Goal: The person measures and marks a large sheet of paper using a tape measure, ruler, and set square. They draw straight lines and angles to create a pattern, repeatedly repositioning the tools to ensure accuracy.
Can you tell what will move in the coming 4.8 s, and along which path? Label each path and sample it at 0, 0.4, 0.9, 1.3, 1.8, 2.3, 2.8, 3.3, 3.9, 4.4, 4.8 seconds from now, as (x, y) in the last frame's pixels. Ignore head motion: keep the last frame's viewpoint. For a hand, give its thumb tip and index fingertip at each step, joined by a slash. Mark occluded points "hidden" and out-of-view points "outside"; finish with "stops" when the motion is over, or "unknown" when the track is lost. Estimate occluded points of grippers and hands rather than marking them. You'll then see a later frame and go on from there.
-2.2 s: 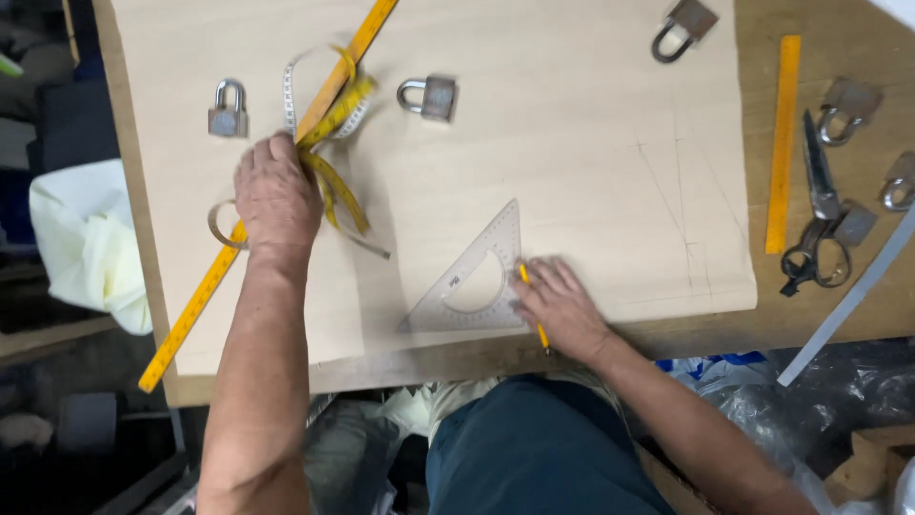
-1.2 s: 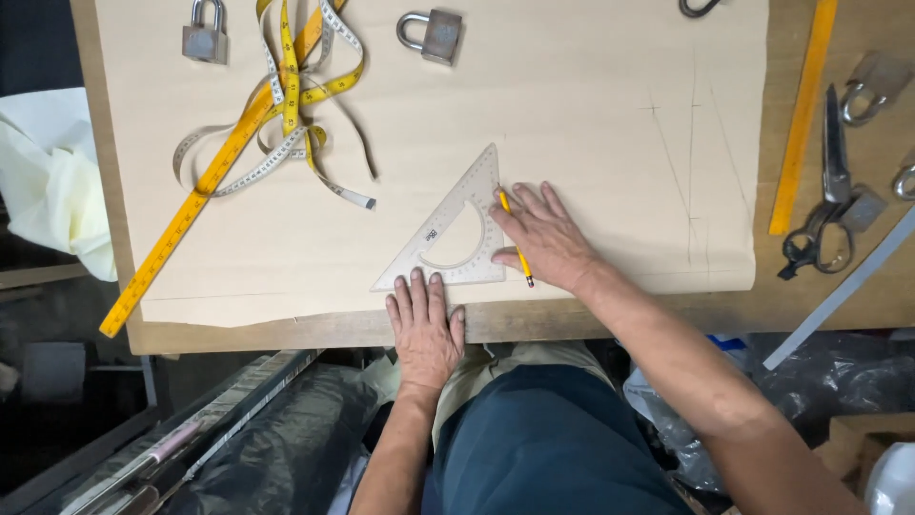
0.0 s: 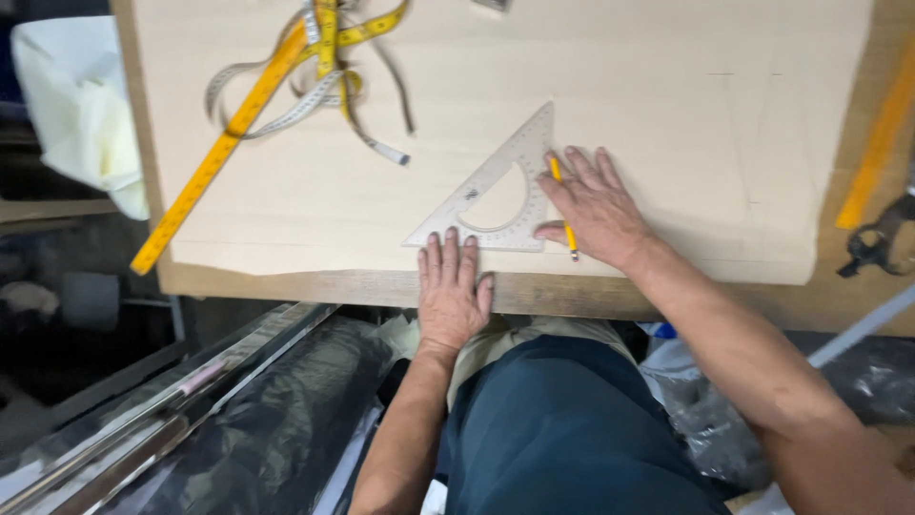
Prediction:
yellow pencil: (563, 205) (565, 204) (564, 204) (564, 206) (565, 207) (572, 202) (570, 189) (562, 193) (561, 194) (562, 190) (588, 178)
left hand: (492, 277)/(474, 235) (492, 277)/(472, 237) (491, 277)/(472, 237) (493, 276)/(474, 237) (507, 262)/(492, 220) (531, 222)/(536, 172) stops
right hand: (537, 235)/(539, 177) (541, 234)/(541, 175) (541, 234)/(540, 176) (538, 235)/(540, 176) (538, 235)/(540, 176) (544, 220)/(546, 164) (551, 190)/(545, 155) (540, 205)/(538, 160) (540, 203)/(534, 157) (544, 203)/(540, 159) (582, 174)/(574, 135)

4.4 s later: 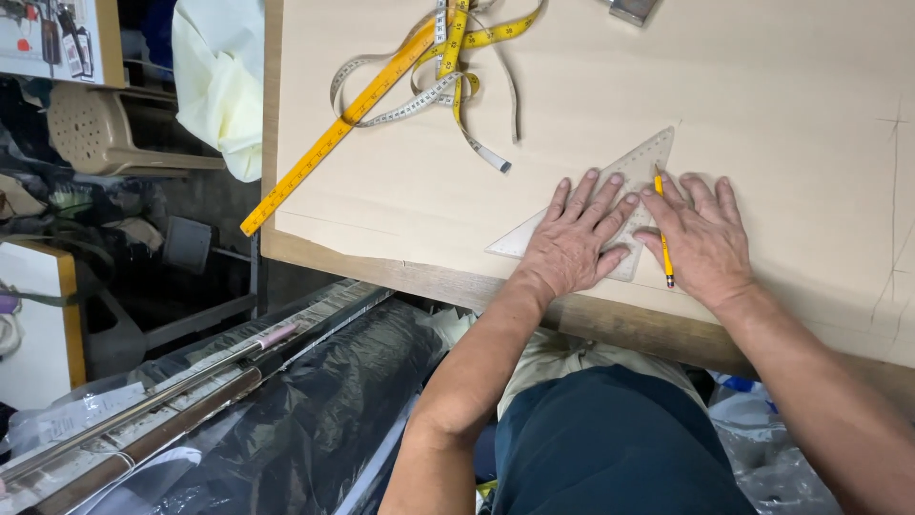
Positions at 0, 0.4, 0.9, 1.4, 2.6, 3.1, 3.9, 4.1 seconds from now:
clear triangular set square: (598, 215) (592, 220) (592, 220) (599, 217) (617, 121) stops
yellow pencil: (663, 226) (703, 220) (689, 196) (723, 365) (728, 143) (727, 145) (737, 101) (736, 77)
left hand: (627, 255)/(635, 198) (625, 257)/(635, 199) (625, 254)/(633, 199) (629, 253)/(636, 198) (655, 160)/(660, 98) stops
right hand: (640, 236)/(645, 190) (693, 215)/(694, 173) (670, 189)/(676, 162) (693, 356)/(676, 331) (703, 147)/(702, 116) (699, 150)/(699, 117) (712, 109)/(716, 73) (708, 80)/(715, 42)

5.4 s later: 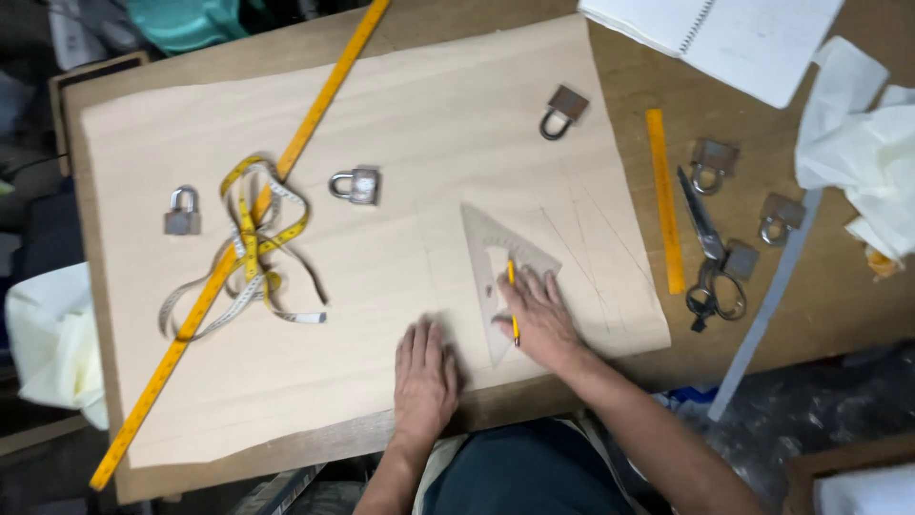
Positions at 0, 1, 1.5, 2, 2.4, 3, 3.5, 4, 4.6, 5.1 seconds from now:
yellow and white tape measure: (252, 249) (252, 249) (250, 257) (249, 283) (275, 303) (410, 286) (406, 292) (302, 284) (285, 314) (291, 304)
clear triangular set square: (502, 275) (469, 109) stops
yellow pencil: (513, 298) (496, 157) (478, 144) stops
left hand: (448, 358)/(436, 326) (326, 363)/(312, 345) (340, 315)/(340, 314) (384, 269)/(391, 265) (402, 292)/(401, 257) (390, 269)/(405, 253) (411, 286)/(400, 253) (417, 282)/(403, 249) (420, 280)/(413, 238) (424, 281)/(416, 237)
right hand: (496, 323)/(501, 276) (491, 163)/(492, 139) (447, 272)/(441, 253) (429, 462)/(425, 448) (456, 438)/(441, 454) unknown

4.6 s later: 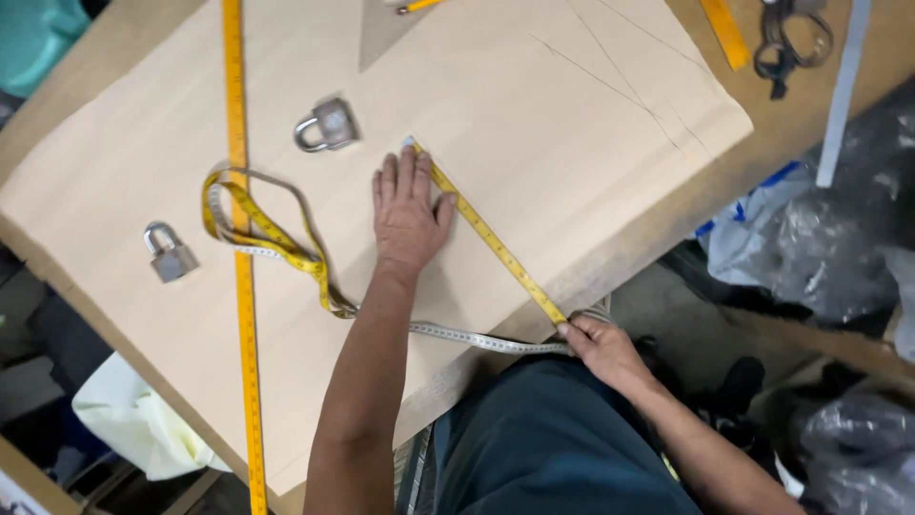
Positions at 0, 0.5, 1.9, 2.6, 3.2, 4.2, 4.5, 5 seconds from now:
yellow and white tape measure: (336, 300) (345, 283) (325, 286) (342, 282) (350, 276) (350, 274) (349, 272) (334, 285)

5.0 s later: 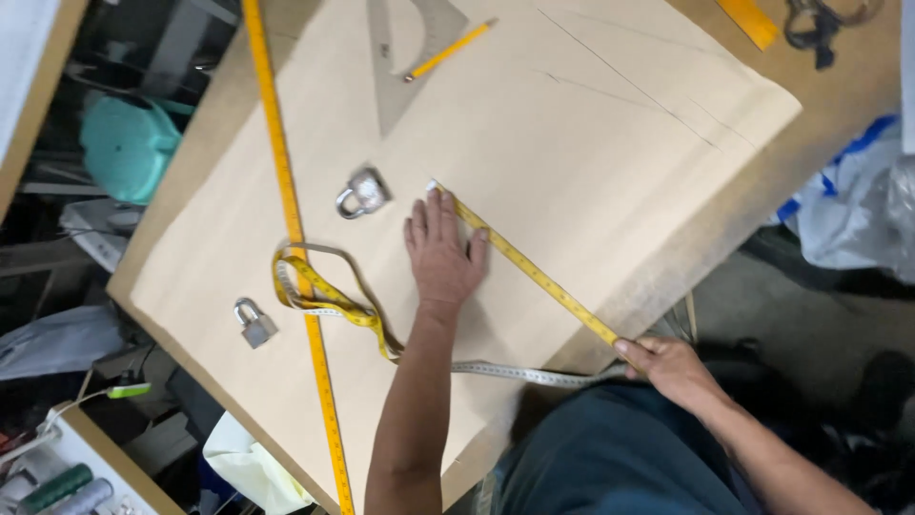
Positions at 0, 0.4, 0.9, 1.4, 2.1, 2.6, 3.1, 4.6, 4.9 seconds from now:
yellow and white tape measure: (383, 340) (381, 342) (387, 338) (382, 342) (379, 330) (380, 344) (383, 347) (463, 360) (467, 358)
yellow pencil: (449, 50) (449, 50) (449, 50) (449, 50) (424, 37) (444, 168) (416, 185) (768, 216) (775, 212)
left hand: (485, 233)/(447, 193) (482, 232)/(444, 195) (487, 233)/(450, 195) (487, 233)/(448, 195) (488, 228)/(450, 192) (488, 235)/(448, 197) (490, 235)/(451, 197) (628, 130)/(575, 95) (630, 128)/(577, 91)
right hand: (618, 343)/(620, 358) (617, 342)/(621, 367) (619, 342)/(623, 362) (660, 298)/(664, 297) (486, 14)/(490, 15) (471, 171)/(458, 167) (444, 182)/(434, 178) (739, 243)/(777, 229) (733, 255)/(736, 263)

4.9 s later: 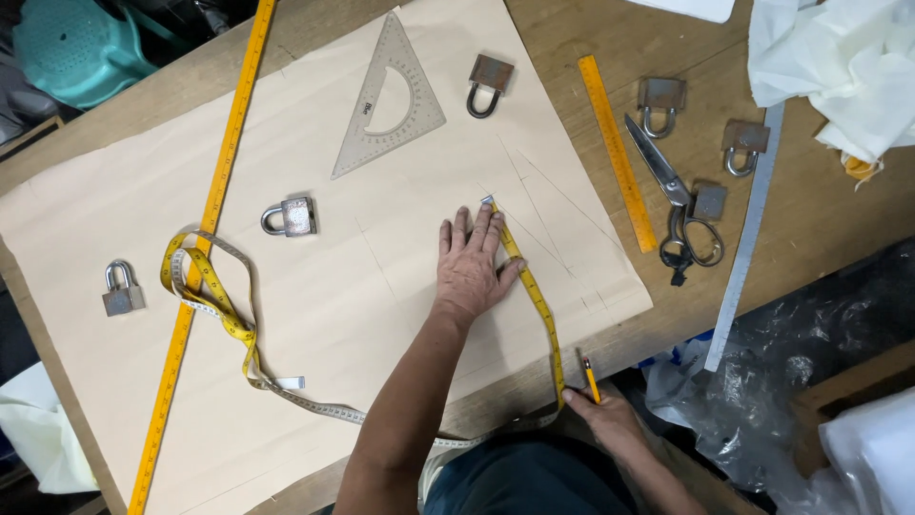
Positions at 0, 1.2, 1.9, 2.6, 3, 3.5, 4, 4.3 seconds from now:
yellow and white tape measure: (312, 403) (335, 379) (321, 380) (313, 378) (304, 373) (304, 370) (301, 371) (289, 369)
yellow pencil: (590, 379) (618, 370) (609, 385) (611, 386) (549, 416) (533, 417) (534, 422) (569, 399)
left hand: (525, 262)/(498, 213) (526, 263)/(500, 214) (524, 274)/(498, 220) (525, 275)/(498, 221) (482, 313)/(455, 257) (469, 320)/(443, 262) stops
right hand: (565, 393)/(568, 399) (590, 385)/(590, 393) (587, 387)/(585, 392) (588, 387)/(585, 390) (540, 428)/(539, 416) (529, 430)/(528, 420) (535, 432)/(533, 421) (593, 368)/(559, 370)

